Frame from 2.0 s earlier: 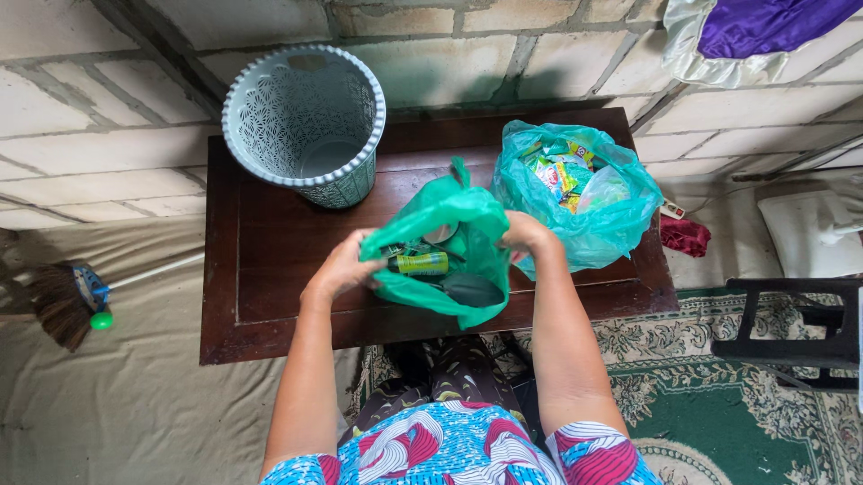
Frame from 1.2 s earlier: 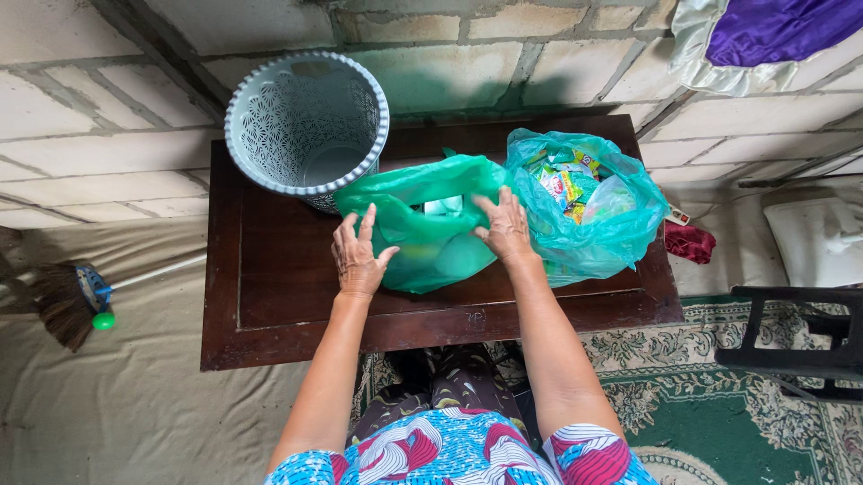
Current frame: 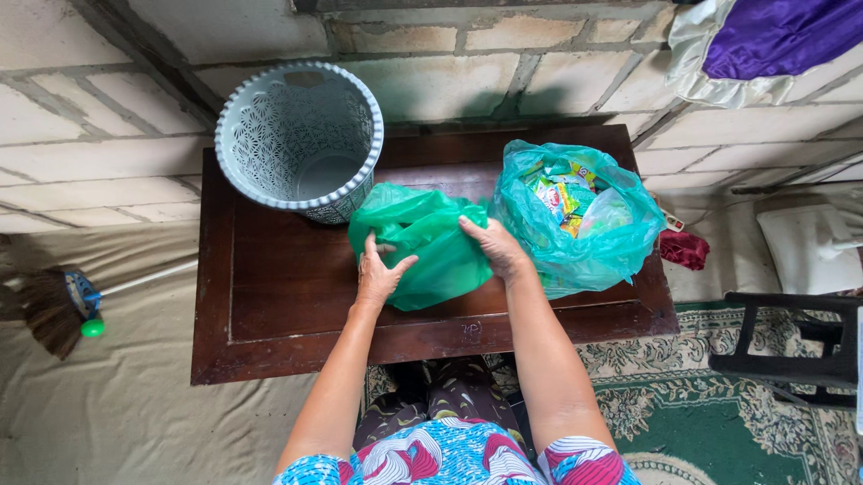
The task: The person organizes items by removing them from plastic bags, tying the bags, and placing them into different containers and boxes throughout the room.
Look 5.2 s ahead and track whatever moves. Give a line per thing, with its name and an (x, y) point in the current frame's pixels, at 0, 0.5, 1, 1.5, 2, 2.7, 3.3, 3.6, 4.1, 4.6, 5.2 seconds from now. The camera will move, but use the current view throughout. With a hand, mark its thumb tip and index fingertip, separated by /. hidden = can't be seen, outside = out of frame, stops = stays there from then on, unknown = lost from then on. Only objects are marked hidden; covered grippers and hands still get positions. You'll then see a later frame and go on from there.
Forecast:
green plastic bag: (423, 245) (423, 247) (410, 258) (375, 265) (381, 261) (398, 250) (375, 247) (376, 246) (374, 237) (396, 248) (386, 245)
left hand: (415, 260)/(373, 230) (406, 244)/(382, 234) (323, 243)/(337, 239) (326, 255)/(296, 238) (301, 248)/(296, 241) (360, 276)/(348, 265) (291, 272)/(292, 262) (309, 270)/(307, 262) (306, 268)/(314, 261) (347, 255)/(344, 259) (311, 249)/(329, 257)
right hand: (462, 219)/(455, 223) (463, 216)/(469, 207) (449, 220)/(453, 215) (409, 225)/(417, 212) (443, 192)/(446, 184) (443, 175)/(438, 180) (425, 243)/(412, 206) (419, 181)/(418, 181) (422, 171)/(418, 170) (458, 187)/(469, 171) (442, 196)/(439, 188)

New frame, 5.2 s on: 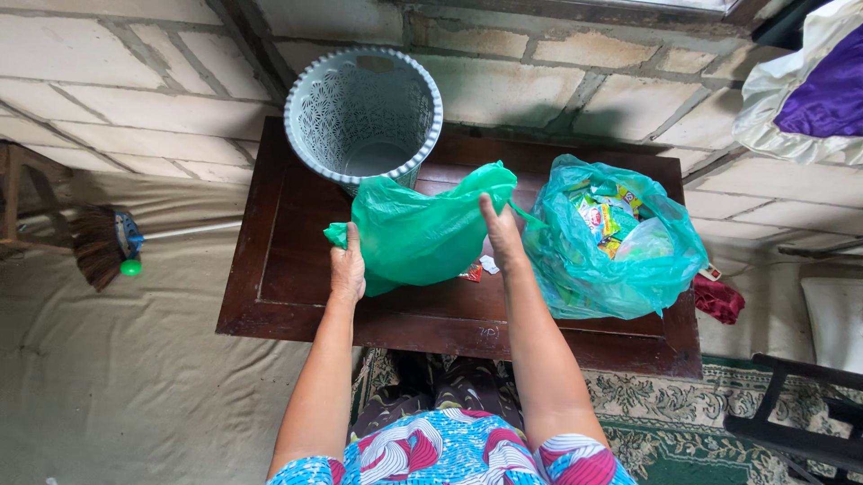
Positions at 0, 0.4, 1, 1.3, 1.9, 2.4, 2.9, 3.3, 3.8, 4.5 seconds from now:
green plastic bag: (421, 236) (415, 240) (428, 239) (426, 239) (427, 246) (432, 245) (430, 248) (429, 244) (430, 247) (428, 252)
left hand: (350, 226)/(364, 238) (365, 232)/(369, 230) (383, 236)/(362, 215) (378, 226)/(349, 213) (407, 227)/(416, 214) (418, 219)/(426, 212) (418, 221)/(417, 214) (410, 222)/(406, 207) (428, 224)/(427, 194) (416, 202)/(411, 210)
right hand: (484, 197)/(481, 191) (487, 180)/(477, 178) (492, 191)/(497, 175) (471, 195)/(481, 175) (453, 215)/(444, 208) (451, 213)/(444, 208) (431, 215)/(432, 206) (445, 188)/(450, 191) (440, 211)/(444, 209) (433, 215)/(440, 205)

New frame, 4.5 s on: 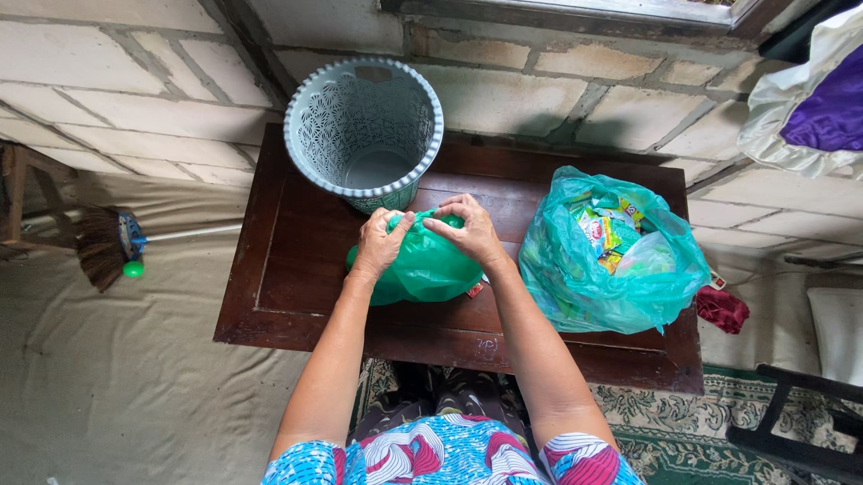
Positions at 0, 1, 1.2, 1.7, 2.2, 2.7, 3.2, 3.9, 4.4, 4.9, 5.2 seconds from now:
green plastic bag: (425, 264) (422, 254) (422, 255) (423, 256) (425, 256) (422, 258) (379, 255) (370, 255) stops
red and silver wrapper: (476, 288) (476, 288) (476, 288) (476, 288) (476, 288) (476, 288) (476, 288) (476, 288) (476, 288) (477, 283) (494, 276)
left hand: (413, 215)/(409, 222) (371, 224)/(372, 214) (360, 231)/(363, 229) (325, 253)/(326, 251) (406, 240)/(390, 238) (368, 225)/(384, 238) (304, 239)/(323, 249) (429, 261)/(414, 227) (456, 286)/(448, 253) (446, 277)/(448, 275) (461, 276)/(466, 272)
right hand: (430, 228)/(438, 217) (485, 204)/(481, 203) (495, 206)/(494, 207) (515, 220)/(511, 223) (466, 218)/(462, 223) (466, 215)/(460, 235) (414, 212)/(409, 232) (488, 258)/(499, 250) (485, 282)/(494, 269) (477, 286)/(481, 276) (488, 276)/(492, 276)

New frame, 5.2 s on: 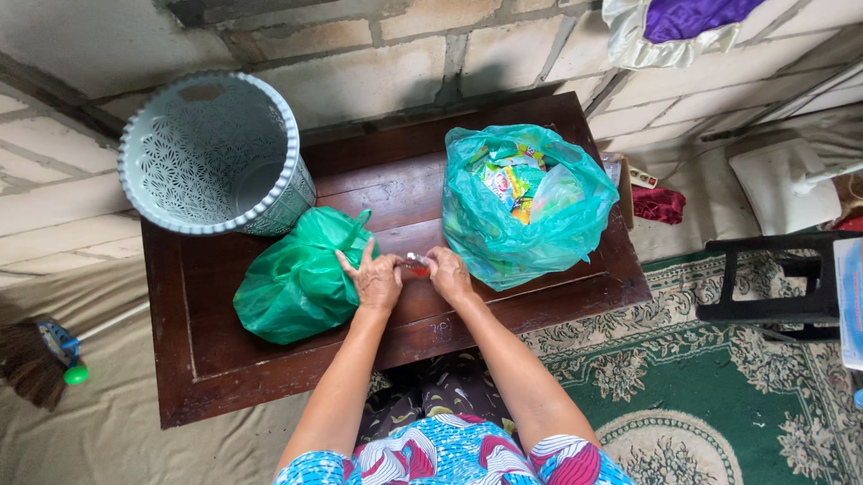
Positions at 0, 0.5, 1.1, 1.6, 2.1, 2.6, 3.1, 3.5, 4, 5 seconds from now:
teal plastic bag of wrappers: (526, 203) (526, 203) (526, 203) (509, 204) (436, 200) (420, 222) (430, 242) (432, 246) (433, 244) (426, 229)
red and silver wrapper: (415, 265) (462, 191) (540, 170) (426, 223) (426, 223) (426, 223) (426, 223) (426, 223) (426, 223) hidden
left hand: (398, 270)/(401, 264) (436, 199)/(430, 196) (507, 197)/(498, 172) (452, 161)/(449, 165) (376, 176)/(360, 181) (368, 194)/(351, 187) (405, 242)/(401, 224) (400, 252)/(396, 234) (402, 250)/(396, 230) (370, 220)/(334, 199)
right hand: (426, 259)/(429, 258) (485, 186)/(488, 182) (552, 176)/(564, 165) (543, 173)/(548, 164) (475, 146)/(477, 141) (466, 170)/(468, 160) (437, 221)/(445, 203) (431, 229)/(437, 211) (431, 226)/(437, 208) (477, 213)/(519, 169)

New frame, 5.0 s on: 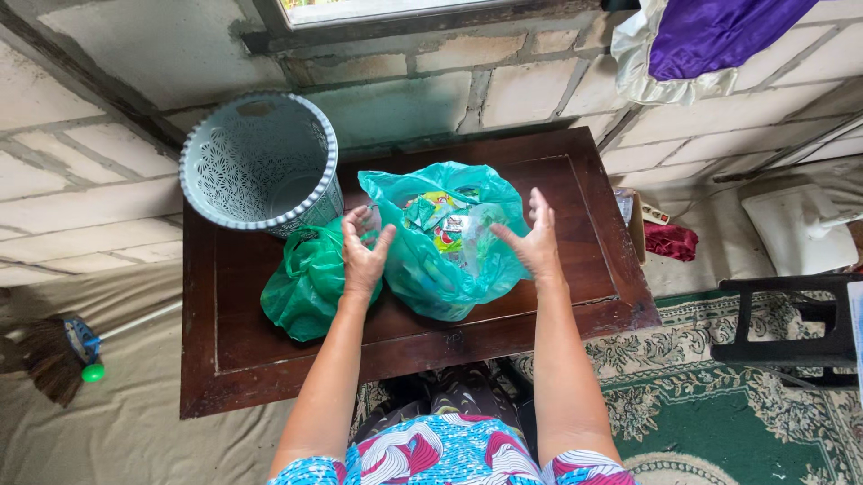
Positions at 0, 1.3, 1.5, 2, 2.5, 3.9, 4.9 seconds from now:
teal plastic bag of wrappers: (445, 240) (454, 237) (454, 235) (456, 255) (454, 252) (456, 216) (444, 208)
left hand: (394, 228)/(363, 208) (405, 180)/(391, 150) (425, 227)/(397, 187) (436, 257)/(418, 231) (434, 250)/(415, 228) (421, 212)/(406, 202) (387, 175)/(379, 162)
right hand: (493, 227)/(533, 189) (499, 212)/(503, 202) (471, 232)/(500, 185) (451, 238)/(467, 211) (458, 235)/(466, 211) (493, 176)/(494, 175) (467, 165)/(462, 166)

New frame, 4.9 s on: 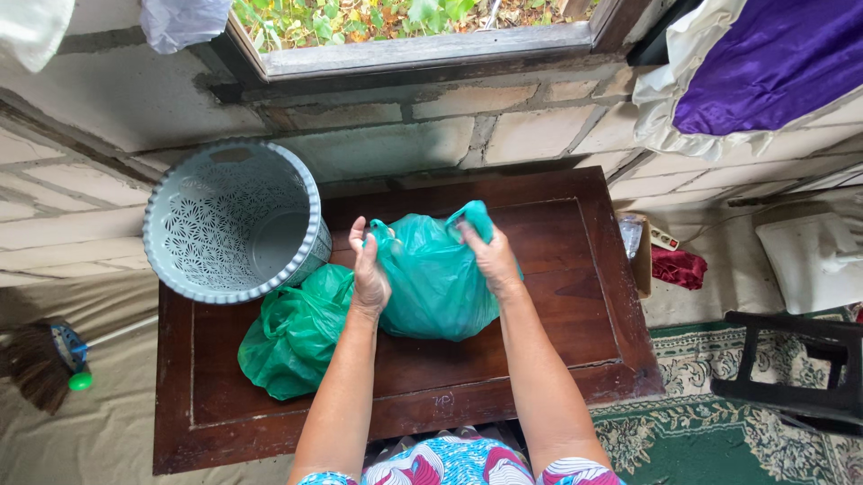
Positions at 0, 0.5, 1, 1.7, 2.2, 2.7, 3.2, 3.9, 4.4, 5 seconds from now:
teal plastic bag of wrappers: (437, 273) (442, 288) (441, 307) (446, 309) (440, 301) (442, 302) (444, 296) (447, 302) (449, 271) (449, 260)
left hand: (374, 237)/(368, 217) (396, 255)/(404, 231) (433, 271)/(434, 255) (436, 267)/(431, 250) (417, 266)/(411, 250) (423, 250)/(406, 244) (421, 246)/(419, 244) (419, 240)/(419, 247) (397, 237)/(385, 245) (428, 247)/(399, 222)
right hand: (463, 228)/(459, 222) (470, 235)/(475, 223) (447, 260)/(464, 242) (444, 266)/(447, 260) (455, 227)/(456, 228) (437, 271)/(439, 238) (458, 259)/(456, 256) (472, 250)/(468, 256) (497, 252)/(514, 259) (473, 247)/(500, 221)

